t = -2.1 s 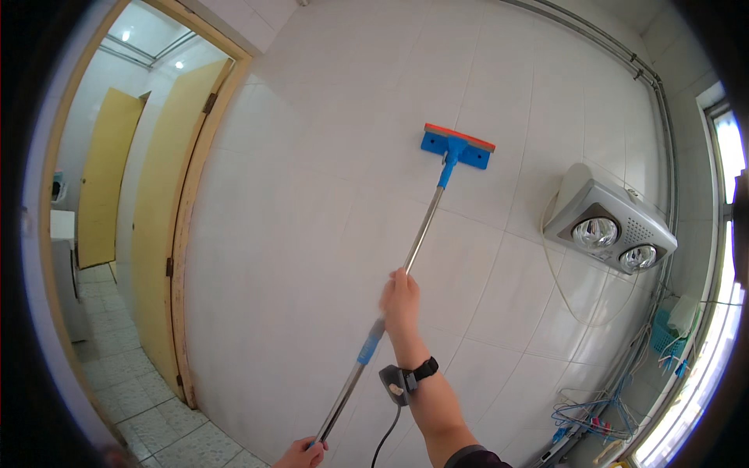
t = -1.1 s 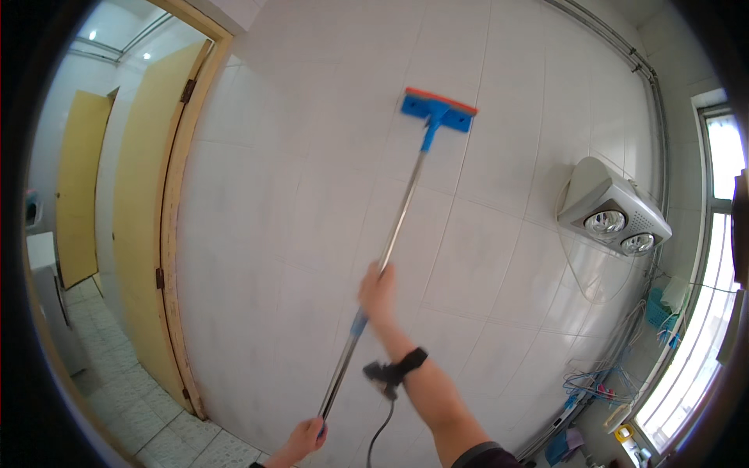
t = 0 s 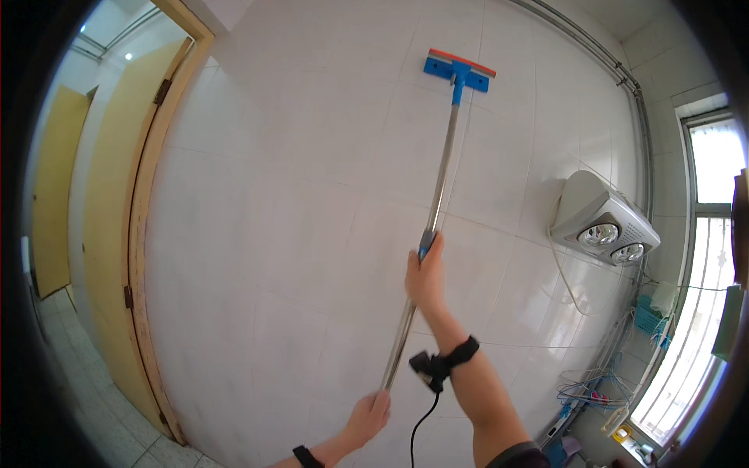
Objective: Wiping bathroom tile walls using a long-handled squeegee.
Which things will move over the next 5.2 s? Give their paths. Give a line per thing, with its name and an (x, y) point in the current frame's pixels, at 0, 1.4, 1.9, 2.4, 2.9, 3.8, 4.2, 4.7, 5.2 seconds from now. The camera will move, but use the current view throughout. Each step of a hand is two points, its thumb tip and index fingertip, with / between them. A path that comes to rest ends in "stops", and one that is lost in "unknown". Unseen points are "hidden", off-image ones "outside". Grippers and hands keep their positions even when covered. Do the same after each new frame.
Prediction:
long-handled blue and red squeegee: (433, 222) (488, 164) (501, 199) (508, 166) (494, 169) (496, 160) (495, 169) (488, 162) (494, 167)
left hand: (387, 393)/(387, 409) (457, 309)/(460, 341) (448, 359)/(446, 389) (470, 340)/(484, 364) (455, 337)/(468, 364) (459, 336)/(474, 365) (457, 341)/(471, 368) (454, 328)/(468, 355) (453, 335)/(464, 362)
right hand: (414, 254)/(438, 234) (482, 172)/(498, 157) (490, 206)/(499, 197) (503, 175)/(519, 147) (488, 181)/(504, 152) (491, 181)/(506, 154) (492, 186)/(508, 155) (491, 181)/(505, 150) (492, 188)/(507, 155)

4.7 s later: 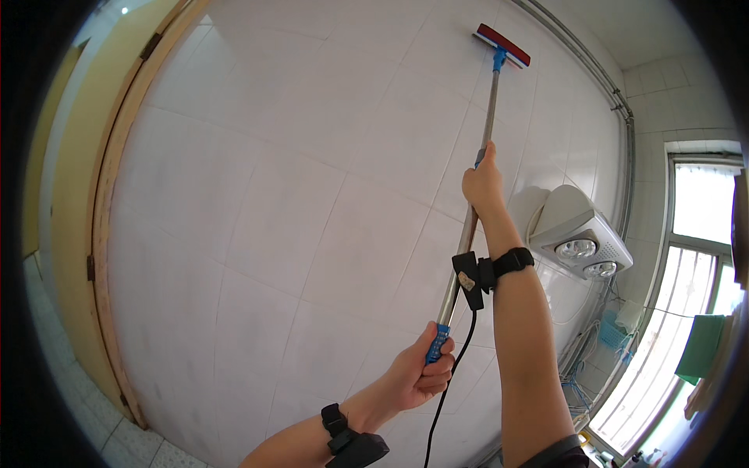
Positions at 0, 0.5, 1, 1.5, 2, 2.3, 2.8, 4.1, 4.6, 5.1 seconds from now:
long-handled blue and red squeegee: (480, 159) (485, 165) (468, 184) (465, 196) (471, 184) (482, 182) (484, 174) (484, 184) (487, 177) (483, 185)
left hand: (429, 328)/(444, 357) (427, 335)/(439, 364) (417, 348)/(425, 377) (413, 356)/(422, 382) (416, 345)/(424, 372) (425, 346)/(435, 374) (423, 343)/(439, 364) (431, 351)/(448, 375) (431, 345)/(446, 369) (428, 354)/(447, 376)
right hand: (476, 178)/(494, 148) (476, 185)/(495, 154) (467, 202)/(486, 167) (462, 212)/(483, 177) (467, 203)/(486, 169) (471, 180)/(473, 177) (469, 173)/(473, 179) (469, 183)/(475, 187) (470, 178)/(476, 182) (468, 188)/(473, 191)

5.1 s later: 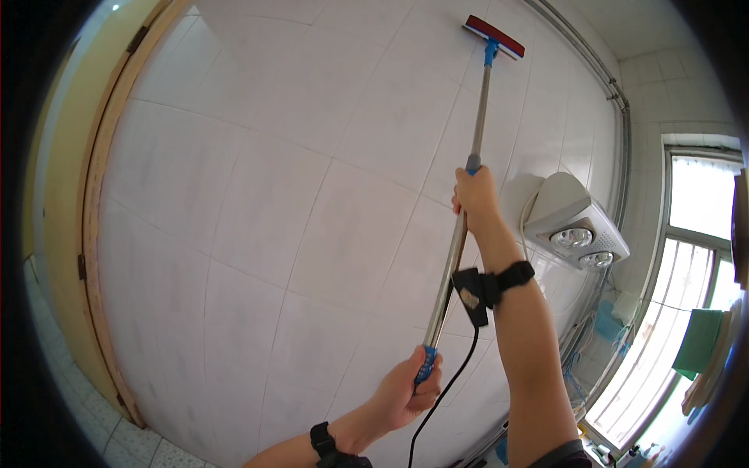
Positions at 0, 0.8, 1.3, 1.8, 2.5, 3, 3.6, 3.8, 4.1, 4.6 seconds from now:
long-handled blue and red squeegee: (473, 170) (476, 168) (463, 186) (456, 191) (448, 196) (464, 150) (459, 168) (459, 140) (411, 214) (432, 151)
left hand: (417, 347)/(437, 370) (421, 339)/(439, 361) (415, 353)/(432, 375) (403, 354)/(420, 374) (394, 359)/(409, 378) (412, 316)/(429, 338) (408, 333)/(426, 353) (404, 303)/(422, 323) (359, 372)/(375, 391) (363, 320)/(383, 340)
right hand: (458, 174)/(463, 177) (458, 170)/(465, 175) (454, 184)/(460, 189) (445, 189)/(452, 194) (437, 198)/(444, 200) (452, 153)/(459, 159) (446, 168)/(454, 172) (444, 143)/(450, 149) (403, 217)/(413, 217) (420, 147)/(425, 155)

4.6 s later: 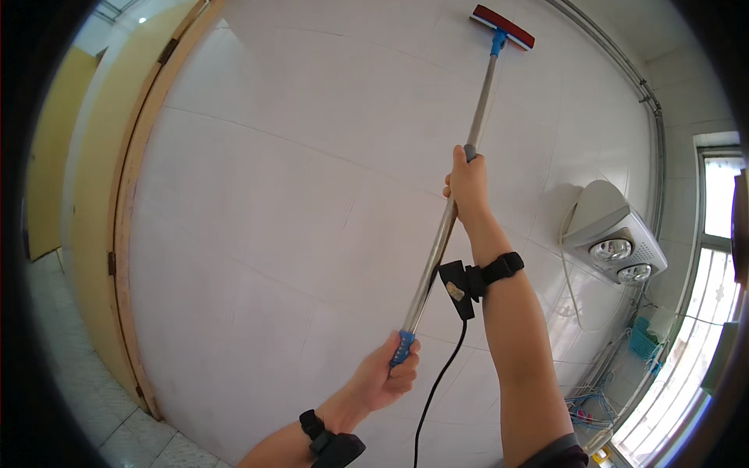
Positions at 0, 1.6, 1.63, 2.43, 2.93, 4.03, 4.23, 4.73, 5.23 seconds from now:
long-handled blue and red squeegee: (468, 158) (435, 227) (437, 223) (403, 187) (285, 327) (381, 88) (333, 93) (255, 287) (268, 221)
left hand: (393, 332)/(413, 354) (349, 444)/(357, 448) (355, 442)/(364, 446) (327, 367)/(325, 386) outside (299, 212)/(305, 228) (257, 230)/(258, 242) (164, 395)/(163, 396) (184, 357)/(176, 362)
right hand: (456, 154)/(461, 163) (437, 203)/(425, 212) (441, 199)/(429, 209) (407, 154)/(415, 159) (255, 364)/(268, 358) (412, 58)/(411, 64) (364, 62)/(365, 71) (204, 298)/(213, 300) (236, 223)/(249, 220)

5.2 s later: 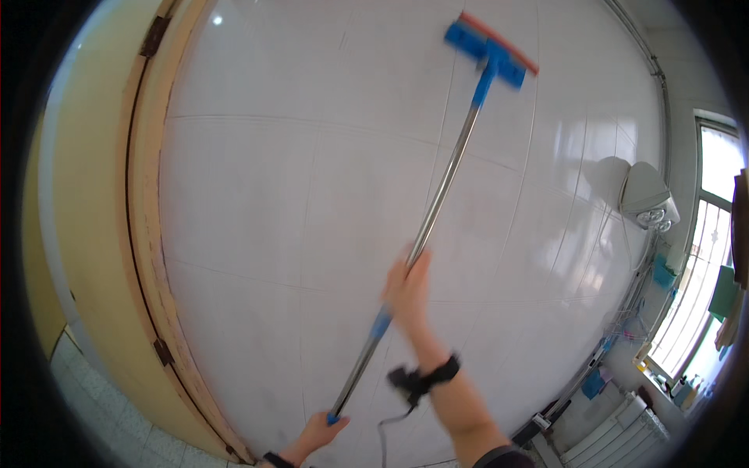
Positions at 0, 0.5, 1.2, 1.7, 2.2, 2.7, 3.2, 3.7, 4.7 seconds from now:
long-handled blue and red squeegee: (419, 243) (501, 126) (328, 367) (359, 316) (458, 113) (346, 79) (315, 254) (300, 350) outside
left hand: (349, 420)/(336, 427) (453, 320)/(443, 324) outside (283, 466)/(279, 460) (380, 313)/(365, 321) (299, 283)/(289, 297) (273, 425)/(266, 432) outside (245, 119)/(260, 149)
right hand: (399, 262)/(407, 251) (502, 65)/(503, 76) (287, 400)/(302, 397) (315, 351)/(325, 344) (471, 77)/(472, 81) (365, 40)/(381, 47) (280, 283)/(300, 278) (254, 388)/(266, 378) outside

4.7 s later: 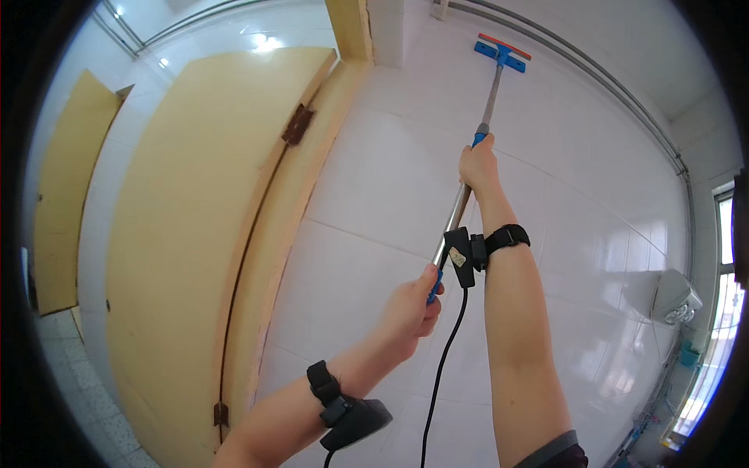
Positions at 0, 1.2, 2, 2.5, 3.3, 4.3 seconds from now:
long-handled blue and red squeegee: (476, 147) (414, 119) (348, 347) (443, 270) (338, 451) (320, 269)
left hand: (431, 268)/(438, 293) (373, 261)/(375, 291) outside (388, 434)/(378, 457) outside (279, 439)/(270, 450)
right hand: (468, 149)/(487, 142) (407, 121)/(426, 118) (317, 391)/(349, 368) (435, 236)/(452, 236) outside (336, 215)/(346, 220)

